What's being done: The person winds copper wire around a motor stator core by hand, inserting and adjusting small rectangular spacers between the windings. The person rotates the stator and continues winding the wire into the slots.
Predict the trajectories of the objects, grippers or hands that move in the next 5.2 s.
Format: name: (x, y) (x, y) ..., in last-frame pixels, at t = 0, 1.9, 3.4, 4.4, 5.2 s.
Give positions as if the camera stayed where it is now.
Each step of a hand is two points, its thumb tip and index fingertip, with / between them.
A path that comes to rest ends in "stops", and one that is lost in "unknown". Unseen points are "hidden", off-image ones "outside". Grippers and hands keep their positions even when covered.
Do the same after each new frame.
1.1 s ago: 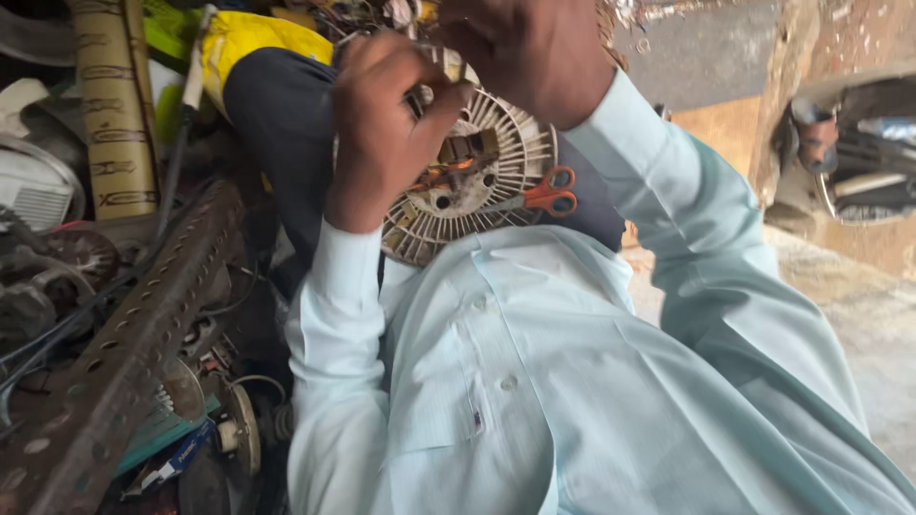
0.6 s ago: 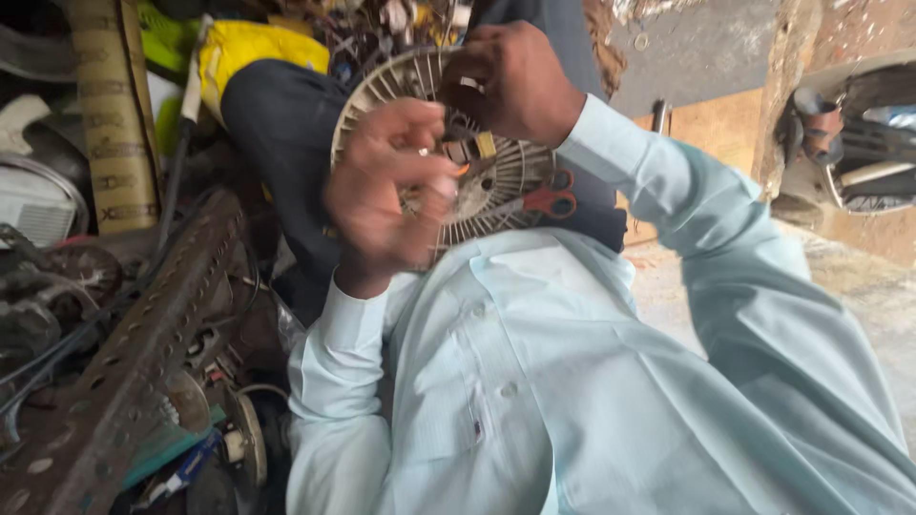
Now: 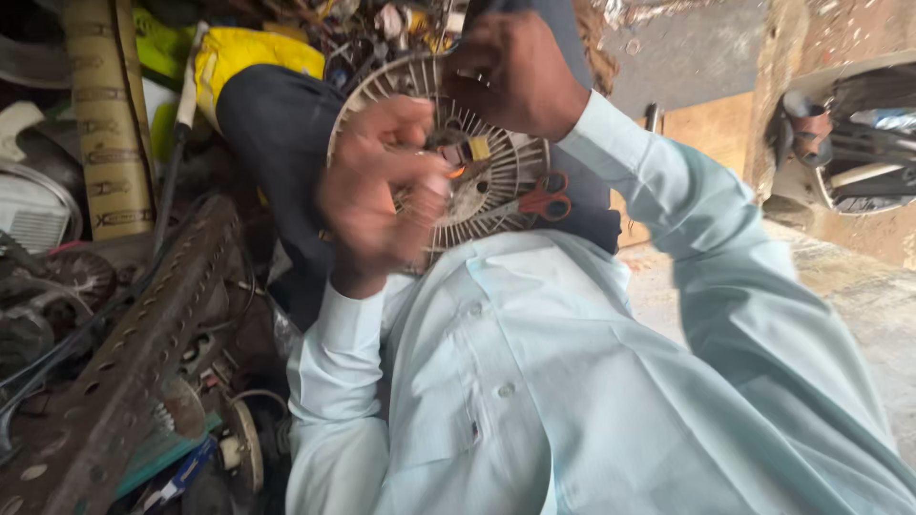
thin copper wire: (445, 89) (429, 70) (456, 203) (431, 72) (464, 198)
left hand: (448, 159)/(438, 150) (434, 121)/(418, 119) (430, 145)/(434, 137) (433, 117)/(418, 112) (432, 136)/(431, 129)

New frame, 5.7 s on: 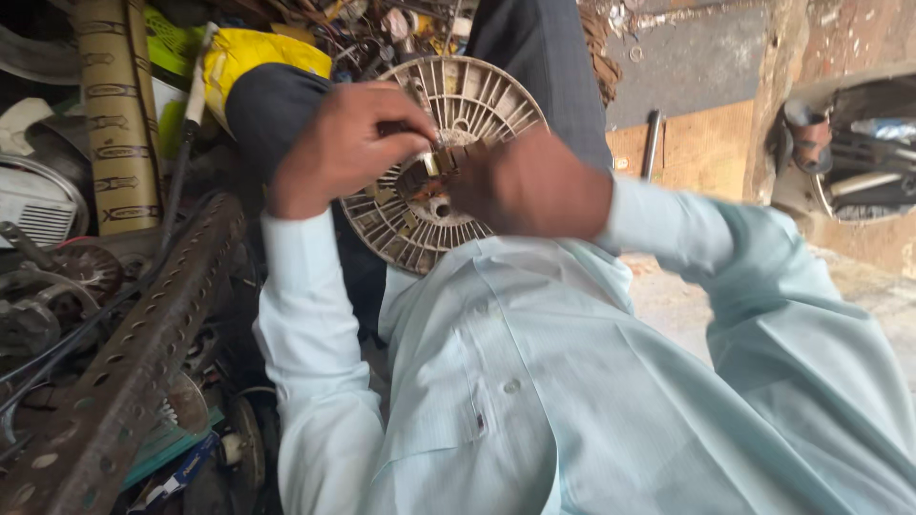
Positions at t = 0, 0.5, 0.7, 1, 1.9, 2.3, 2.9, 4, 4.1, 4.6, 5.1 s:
thin copper wire: (444, 175) (432, 74) (464, 200) (480, 151) (438, 80) (477, 134) (487, 135) (455, 112) (461, 100) (488, 214) (431, 121)
left hand: (429, 139)/(427, 127) (444, 116)/(431, 108) (409, 133)/(406, 126) (460, 206)/(457, 196) (440, 148)/(431, 135) (454, 196)/(449, 187) (458, 193)/(459, 185) (442, 145)/(432, 130) (452, 144)/(442, 130) (434, 194)/(450, 182) (445, 118)/(446, 108)
right hand: (476, 194)/(469, 186) (452, 124)/(444, 102) (498, 225)/(483, 218) (486, 164)/(485, 150) (447, 101)/(448, 88) (485, 145)/(477, 135) (505, 148)/(501, 136) (460, 115)/(465, 98) (468, 99)/(470, 84) (512, 238)/(496, 224) (438, 133)/(447, 121)

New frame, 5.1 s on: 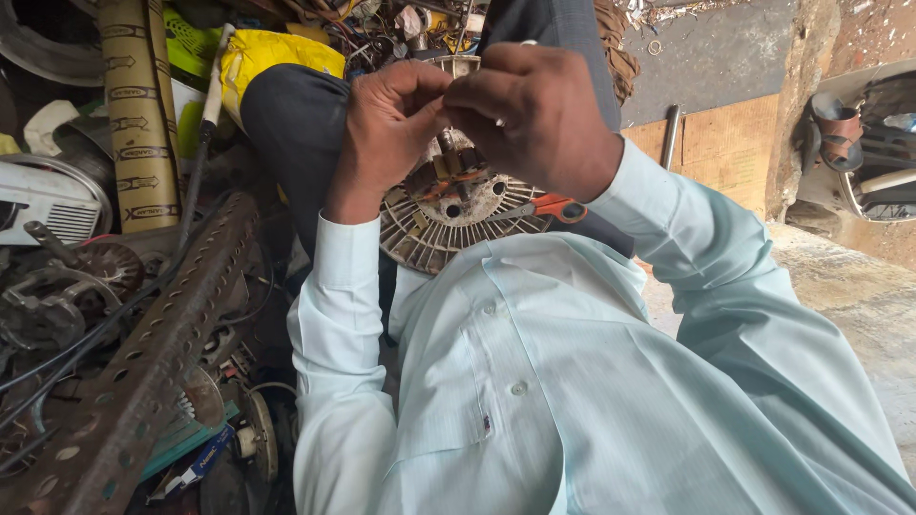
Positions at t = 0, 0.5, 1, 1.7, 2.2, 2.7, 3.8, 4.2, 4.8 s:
thin copper wire: (444, 106) (496, 197) (448, 62) (429, 92) (492, 93) (478, 211) (458, 102) (451, 61) (486, 129)
left hand: (458, 102)/(460, 90) (456, 177)/(461, 168) (451, 123)/(442, 119) (454, 116)/(434, 110) (479, 174)/(472, 170) (437, 145)/(440, 133) (466, 185)/(457, 187) (463, 112)/(439, 113) (475, 188)/(467, 182)
right hand: (451, 119)/(461, 106) (534, 206)/(507, 196) (461, 67)/(461, 62) (451, 85)/(450, 74) (494, 92)/(500, 80) (517, 220)/(504, 210) unknown

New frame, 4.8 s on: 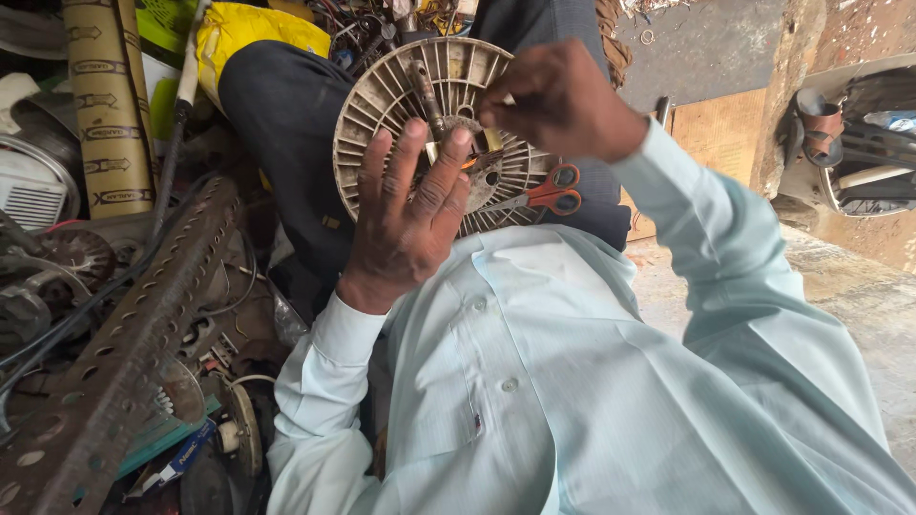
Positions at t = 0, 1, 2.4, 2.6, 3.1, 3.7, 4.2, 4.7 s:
thin copper wire: (482, 114) (446, 135) (516, 139) (456, 61) (492, 93) (495, 102) (500, 174) (463, 173)
left hand: (470, 178)/(462, 171) (443, 108)/(439, 99) (470, 157)/(470, 147) (451, 133)/(448, 123) (471, 170)/(463, 170) (469, 171)/(475, 160) (459, 142)/(471, 134) (415, 111)/(417, 99)
right hand: (487, 122)/(482, 111) (475, 147)/(477, 144) (531, 157)/(531, 141) (462, 57)/(469, 43) (501, 95)/(503, 81) (497, 120)/(492, 110) (533, 177)/(517, 166) (488, 193)/(489, 186)

